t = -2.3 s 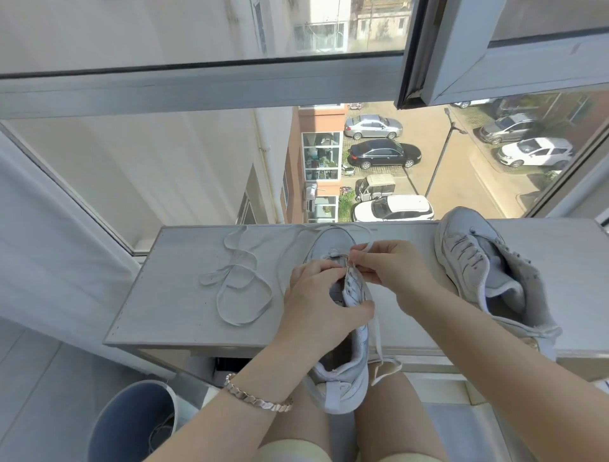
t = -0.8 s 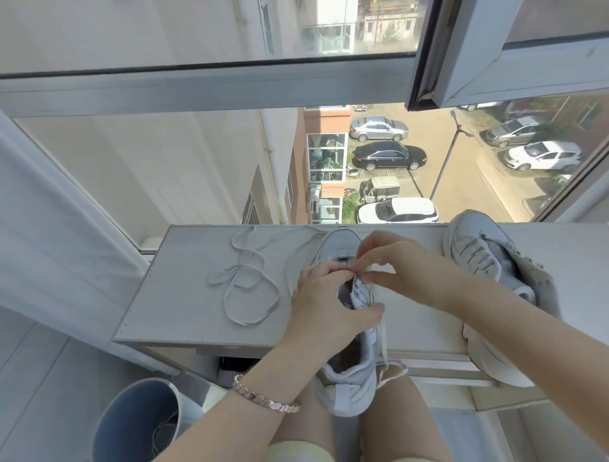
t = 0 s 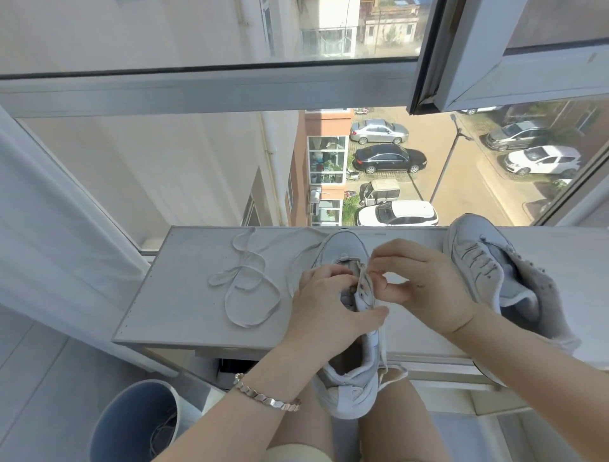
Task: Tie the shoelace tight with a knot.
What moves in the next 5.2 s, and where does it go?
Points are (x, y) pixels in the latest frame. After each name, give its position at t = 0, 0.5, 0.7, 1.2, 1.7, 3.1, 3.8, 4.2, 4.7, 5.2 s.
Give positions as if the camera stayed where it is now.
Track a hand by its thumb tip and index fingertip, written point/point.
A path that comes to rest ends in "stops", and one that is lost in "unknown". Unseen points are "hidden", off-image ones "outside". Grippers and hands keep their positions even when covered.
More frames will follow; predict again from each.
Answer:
white sneaker: (348, 331) (350, 330) (350, 330) (350, 331) (346, 331) (350, 328) (351, 328) (349, 328) (345, 321) (345, 320)
white shoelace: (366, 276) (367, 261) (368, 246) (362, 238) (382, 257) (385, 282) (401, 287) (380, 305) (377, 281) (346, 255)
left hand: (393, 304)/(378, 282) (385, 299)/(367, 269) (385, 300)/(364, 269) (389, 306)/(369, 280) (391, 309)/(365, 272) (366, 288)/(361, 270) (369, 288)/(365, 272) (371, 292)/(359, 282) (330, 256)/(335, 257) (332, 245)/(335, 254)
right hand: (365, 265)/(363, 269) (357, 255)/(367, 267) (364, 233)/(365, 241) (356, 227)/(352, 232) (393, 246)/(412, 261) (381, 265)/(384, 265) (409, 274)/(423, 288) (354, 267)/(368, 285) (372, 261)/(383, 283) (338, 252)/(346, 259)

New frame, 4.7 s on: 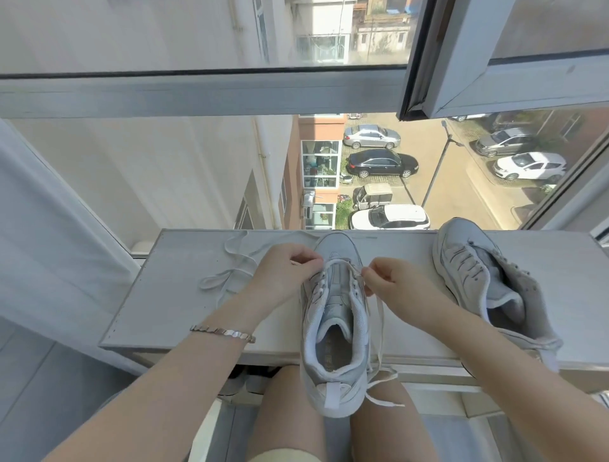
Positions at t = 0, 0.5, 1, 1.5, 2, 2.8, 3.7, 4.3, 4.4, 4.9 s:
white shoelace: (367, 284) (337, 259) (333, 258) (339, 258) (353, 277) (348, 275) (327, 276) (323, 264) (322, 262) (324, 231)
left hand: (321, 260)/(326, 260) (323, 248)/(326, 258) (324, 260)/(329, 261) (323, 249)/(334, 250) (361, 283)/(345, 253) (324, 277)/(322, 252) (332, 261)/(329, 277) (281, 195)/(292, 194) (276, 192)/(280, 189) (322, 256)/(340, 259)
right hand: (362, 264)/(373, 286) (329, 256)/(337, 263) (333, 251)/(333, 261) (344, 253)/(350, 258) (350, 268)/(359, 285) (348, 272)/(353, 287) (326, 271)/(314, 275) (355, 314)/(353, 339) (367, 321)/(356, 338) (321, 186)/(310, 192)

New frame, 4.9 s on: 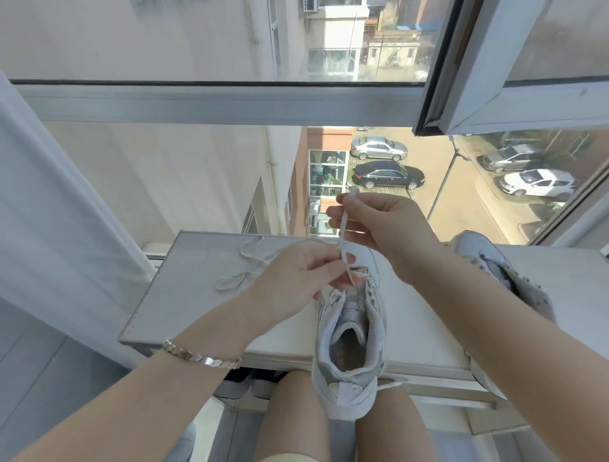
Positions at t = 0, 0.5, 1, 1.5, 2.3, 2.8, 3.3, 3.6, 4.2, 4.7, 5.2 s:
white shoelace: (344, 238) (316, 234) (324, 260) (323, 259) (326, 260) (329, 258) (335, 257) (334, 256) (325, 265) (335, 261) (336, 261)
left hand: (340, 261)/(358, 265) (315, 258)/(324, 260) (330, 268)/(328, 263) (332, 270)/(331, 264) (337, 271)/(334, 265) (341, 269)/(338, 266) (339, 266)/(343, 267) (341, 267)/(345, 268) (330, 278)/(334, 278) (329, 272)/(335, 274) (330, 271)/(335, 276)
right hand: (342, 195)/(332, 200) (331, 226)/(326, 235) (348, 279)/(336, 278) (346, 280)/(335, 278) (345, 276)/(338, 277) (341, 277)/(335, 277) (342, 278)/(336, 276) (341, 278)/(336, 277) (341, 282)/(335, 279) stops

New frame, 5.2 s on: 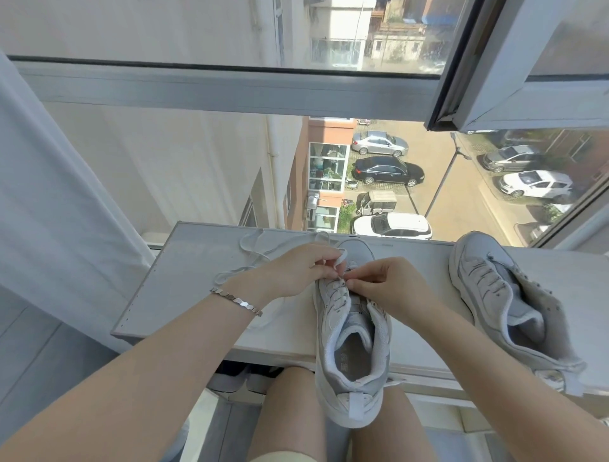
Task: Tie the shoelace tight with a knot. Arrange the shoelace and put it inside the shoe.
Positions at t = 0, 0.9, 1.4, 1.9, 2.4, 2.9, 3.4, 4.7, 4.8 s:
white sneaker: (352, 333) (354, 338) (353, 337) (353, 336) (354, 338) (354, 338) (354, 341) (352, 296) (351, 295)
white shoelace: (341, 259) (339, 265) (345, 264) (341, 267) (330, 269) (336, 270) (339, 268) (329, 283) (330, 283)
left hand: (334, 269)/(339, 274) (335, 276)/(337, 284) (339, 273)/(335, 282) (334, 275)/(337, 281) (327, 281)/(335, 279) (327, 274)/(335, 281) (334, 278)/(335, 281) (325, 288)/(314, 293) (325, 285)/(318, 286)
right hand: (344, 281)/(339, 278) (341, 291)/(343, 284) (339, 287)/(348, 278) (337, 285)/(346, 276) (337, 289)/(345, 276) stops

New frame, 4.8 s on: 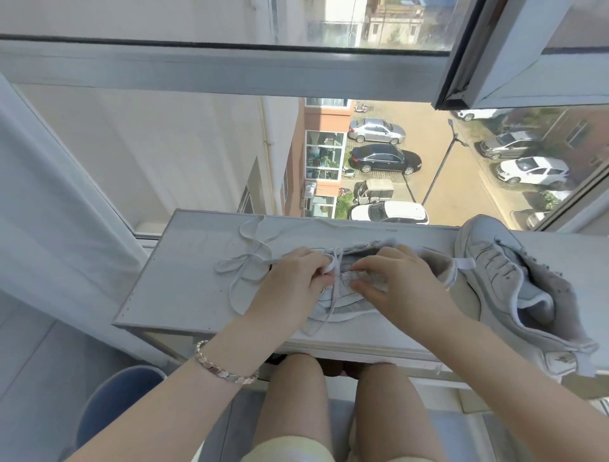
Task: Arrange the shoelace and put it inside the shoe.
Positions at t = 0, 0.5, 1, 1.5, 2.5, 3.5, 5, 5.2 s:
white sneaker: (358, 281) (358, 281) (358, 281) (359, 281) (363, 280) (384, 291) (377, 287) (382, 266)
white shoelace: (336, 269) (337, 268) (336, 269) (340, 269) (349, 257) (358, 269) (326, 273) (330, 250)
left hand: (331, 271)/(323, 272) (337, 263)/(331, 268) (335, 269)/(321, 286) (336, 274)/(329, 283) (374, 285)/(337, 239) (344, 245)/(336, 249) (288, 287)/(286, 269) (291, 267)/(261, 251)
right hand: (348, 276)/(346, 262) (349, 281)/(349, 270) (350, 278)/(348, 267) (350, 280)/(348, 269) (371, 232)/(362, 244) (373, 285)/(386, 279) (384, 290)/(386, 285) (392, 268)/(399, 266)

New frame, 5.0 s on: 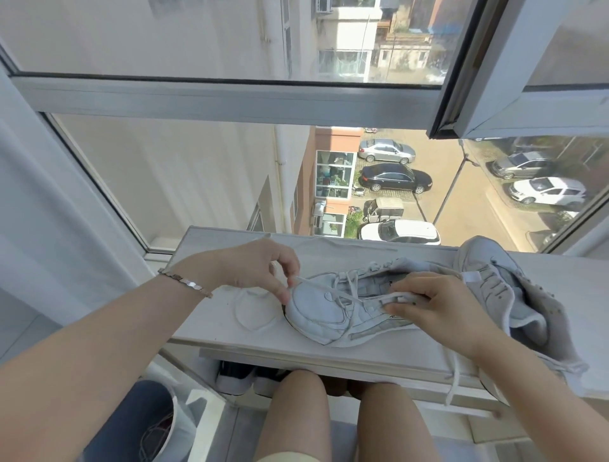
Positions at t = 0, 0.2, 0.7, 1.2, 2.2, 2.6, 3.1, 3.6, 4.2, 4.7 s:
white sneaker: (373, 303) (376, 283) (374, 302) (393, 314) (360, 319) stops
white shoelace: (325, 289) (330, 267) (340, 253) (364, 274) (352, 263) (396, 287) (412, 245) (367, 265) (351, 247) (373, 250)
left hand: (290, 302)/(289, 284) (294, 282)/(266, 266) (324, 220)/(319, 194) (422, 312)/(345, 248) (362, 282)/(350, 274) (352, 282)/(352, 253) (366, 254)/(369, 264) (351, 240)/(362, 257) (298, 244)/(299, 256) (357, 234)/(351, 257)
right hand: (380, 306)/(382, 301) (387, 285)/(393, 283) (358, 286)/(373, 281) (366, 262)/(368, 286) (360, 244)/(353, 266) (425, 249)/(422, 275) (461, 223)/(465, 261) (375, 268)/(371, 247) (417, 231)/(423, 263) (386, 250)/(382, 254)

